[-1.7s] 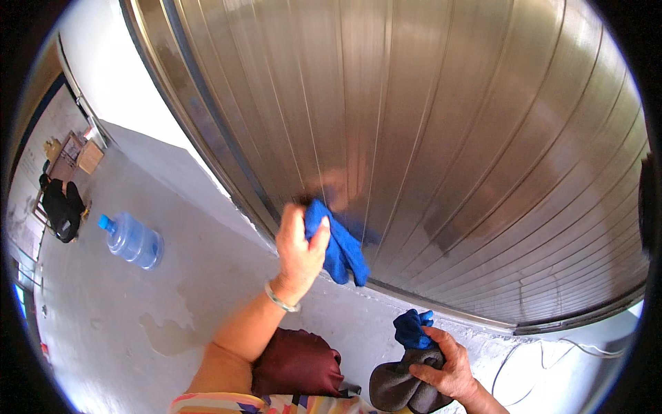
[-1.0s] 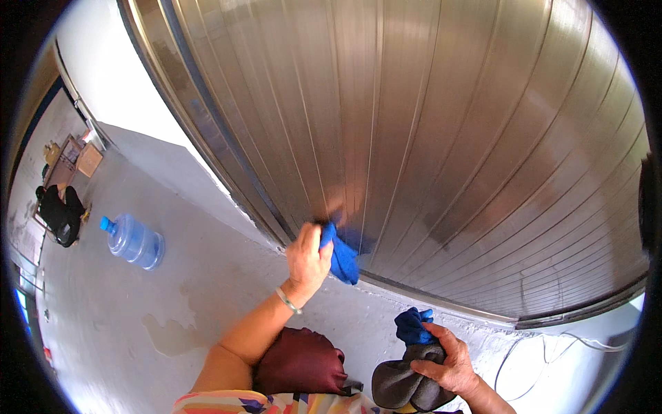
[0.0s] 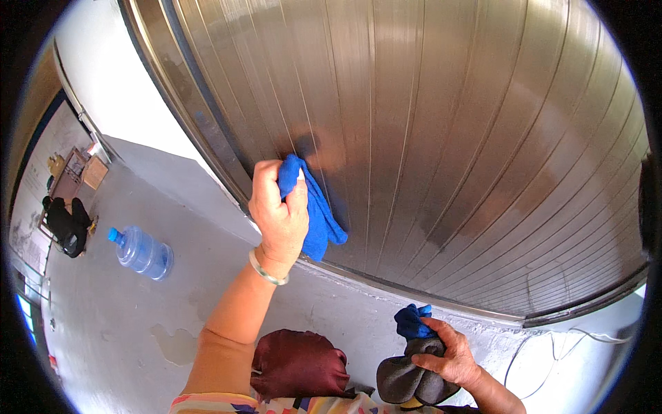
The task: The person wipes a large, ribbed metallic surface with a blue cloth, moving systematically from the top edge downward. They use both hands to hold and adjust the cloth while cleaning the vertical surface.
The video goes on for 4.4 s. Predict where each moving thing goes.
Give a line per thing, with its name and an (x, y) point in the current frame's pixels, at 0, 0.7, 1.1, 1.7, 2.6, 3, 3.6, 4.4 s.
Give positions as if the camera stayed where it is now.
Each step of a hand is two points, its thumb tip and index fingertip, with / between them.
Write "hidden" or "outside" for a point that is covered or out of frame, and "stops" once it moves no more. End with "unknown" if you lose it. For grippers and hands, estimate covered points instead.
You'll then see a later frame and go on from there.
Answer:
bright blue cloth: (312, 209) (290, 164) (333, 268) (282, 212) (320, 266) (339, 279) (375, 257) (374, 257)
darker blue cloth: (414, 321) (399, 315) (413, 324) (405, 322) (404, 326) (411, 326) stops
left hand: (298, 171)/(289, 171) (274, 112)/(262, 105) (329, 258)/(322, 252) (275, 190)/(265, 186) (308, 247)/(302, 243) (327, 261)/(320, 255) (362, 230)/(353, 220) (370, 237)/(364, 233)
right hand: (413, 362)/(421, 323) (403, 354)/(410, 316) (413, 363)/(421, 325) (406, 360)/(414, 322) (406, 364)/(413, 328) (412, 368)/(419, 328) (414, 371)/(422, 327) (413, 373)/(418, 331)

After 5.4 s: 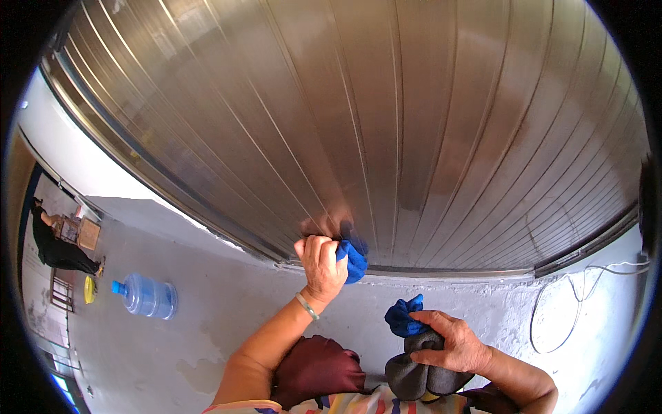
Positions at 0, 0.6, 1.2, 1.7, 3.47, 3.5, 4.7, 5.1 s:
bright blue cloth: (352, 261) (312, 230) (320, 239) (329, 250) (302, 262) (308, 263) (316, 308) (337, 305)
darker blue cloth: (405, 316) (398, 312) (403, 312) (403, 314) (398, 314) (400, 315) hidden (341, 362)
gray and yellow cloth: (422, 368) (417, 365) (417, 368) (418, 368) (414, 362) (416, 362) (366, 374) (380, 353)
left hand: (344, 247)/(339, 245) (287, 197)/(276, 193) (310, 220)/(297, 216) (328, 241)/(320, 239) (349, 255)/(321, 239) (351, 258)/(328, 243) (264, 253)/(291, 244) (296, 264)/(330, 264)
right hand: (416, 357)/(414, 314) (409, 354)/(405, 311) (413, 354)/(412, 312) (414, 356)/(412, 314) (411, 350)/(409, 312) (412, 351)/(410, 313) (347, 348)/(326, 317) (353, 314)/(328, 313)

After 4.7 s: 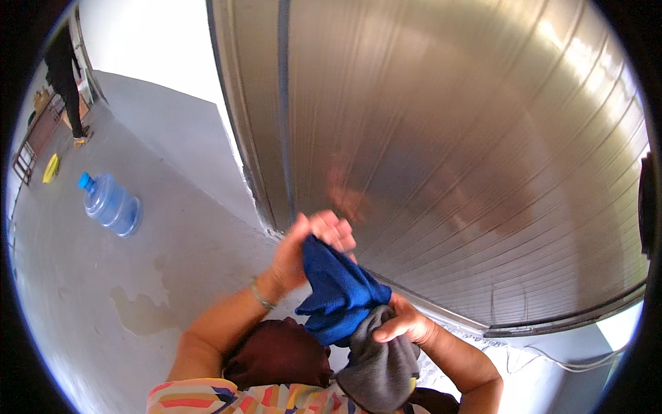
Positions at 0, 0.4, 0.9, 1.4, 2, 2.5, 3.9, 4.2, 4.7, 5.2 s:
bright blue cloth: (336, 290) (339, 293) (256, 218) (297, 181) (308, 215) (350, 214) (313, 250) (251, 208) (260, 194) (320, 268)
darker blue cloth: hidden (352, 349) (369, 313) (395, 317) (400, 337) (395, 313) (389, 338) (386, 325) (388, 313) (379, 329)
gray and yellow cloth: (381, 364) (399, 346) (403, 358) (413, 358) (418, 370) (408, 355) (392, 386) (388, 376) (388, 364) (390, 370)
left hand: (303, 216)/(336, 219) (313, 239)/(347, 253) (216, 205)/(249, 195) (308, 200)/(281, 170) (299, 214)/(287, 212) (365, 238)/(345, 206) (315, 246)/(316, 238) (255, 219)/(240, 196) (291, 203)/(278, 205) (322, 259)/(322, 262)
right hand: (377, 335)/(346, 301) (389, 304)/(344, 298) (409, 322)/(381, 300) (428, 334)/(409, 308) (432, 366)/(415, 327) (423, 340)/(411, 303) (404, 375)/(403, 328) (402, 364)/(400, 316) (400, 343)/(402, 307) (392, 344)/(392, 320)

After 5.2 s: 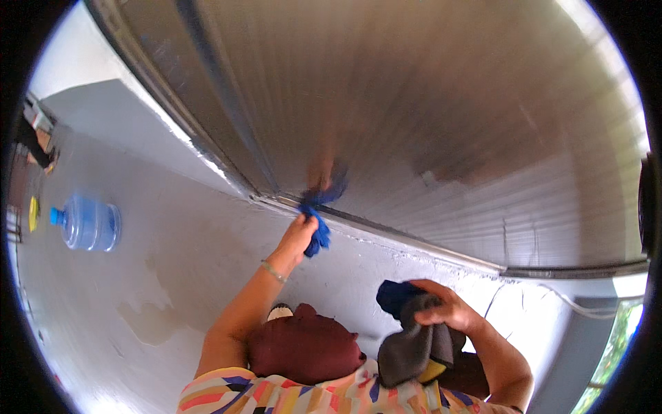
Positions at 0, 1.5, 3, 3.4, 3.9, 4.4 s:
bright blue cloth: (316, 228) (361, 194) (351, 308) (314, 311) (387, 303) (388, 310)
darker blue cloth: (397, 298) hidden (340, 239) (372, 226) (475, 255) (440, 247)
gray and yellow cloth: (416, 345) (363, 265) (355, 362) (320, 367) (382, 346) (379, 341)
left hand: (316, 217)/(317, 219) (360, 252)/(351, 223) (334, 317)/(319, 276) (305, 296)/(295, 269) (381, 333)/(364, 276) (372, 321)/(391, 290)
right hand: (416, 318)/(410, 283) (297, 360)/(284, 351) (355, 239)/(345, 228) (389, 226)/(386, 211) (487, 258)/(484, 250) (448, 244)/(442, 247)

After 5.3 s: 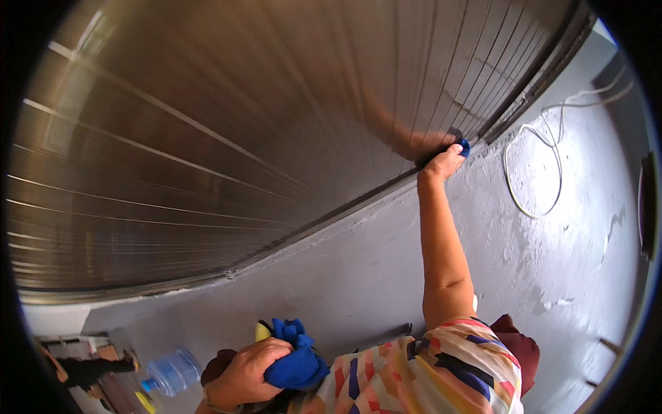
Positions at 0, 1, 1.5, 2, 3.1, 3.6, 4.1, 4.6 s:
bright blue cloth: (296, 360) (256, 323) (226, 321) (234, 348) (227, 370) (222, 370) (204, 390) (228, 386)
darker blue cloth: (455, 149) (304, 233) (419, 163) (402, 172) (360, 199) (268, 249) (314, 233) (243, 259)
gray and yellow cloth: (264, 333) (246, 346) (227, 350) (240, 377) (216, 330) (220, 321) (211, 342) (211, 339)
left hand: (294, 379)/(292, 352) (247, 328)/(254, 310) (204, 327)/(203, 302) (222, 366)/(227, 335) (219, 384)/(226, 367) (211, 376)/(229, 375) (190, 392)/(207, 398) (213, 388)/(232, 390)
right hand: (458, 146)/(453, 147) (297, 231)/(313, 225) (420, 162)/(428, 162) (402, 172)/(411, 168) (354, 200)/(373, 197) (261, 251)/(282, 246) (312, 232)/(328, 226) (240, 257)/(254, 257)

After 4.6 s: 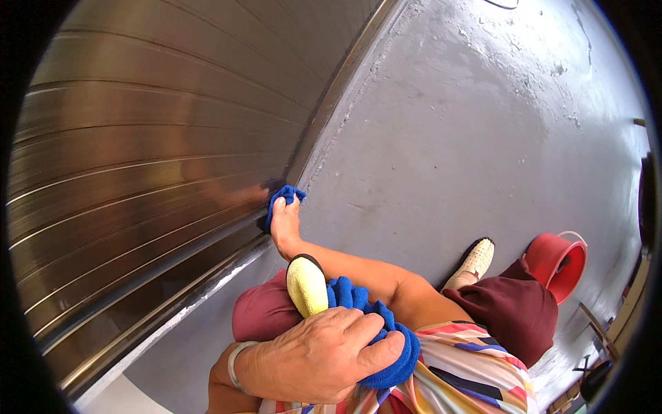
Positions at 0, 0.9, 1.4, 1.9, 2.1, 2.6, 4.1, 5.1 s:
bright blue cloth: (381, 342) (363, 324) (341, 331) (360, 334) (360, 333) (297, 313) (325, 246) hidden
darker blue cloth: (283, 201) (283, 215) (269, 225) (249, 234) (281, 208) (340, 195) (338, 170) (409, 160)
gray and yellow cloth: (307, 288) (306, 281) (285, 288) (301, 294) (312, 288) (317, 345) (322, 306) (286, 323)
left hand: (361, 366)/(392, 341) (342, 343)/(370, 317) (322, 354)/(346, 330) (338, 352)/(368, 329) (334, 351)/(364, 326) (294, 337)/(295, 292) (322, 291)/(315, 223) (299, 295)/(283, 217)
right hand: (279, 197)/(292, 193) (290, 201)/(286, 203) (268, 217)/(272, 214) (243, 223)/(253, 221) (285, 180)/(263, 175) (309, 185)/(308, 172) (354, 112)/(342, 118) (248, 220)/(231, 226)

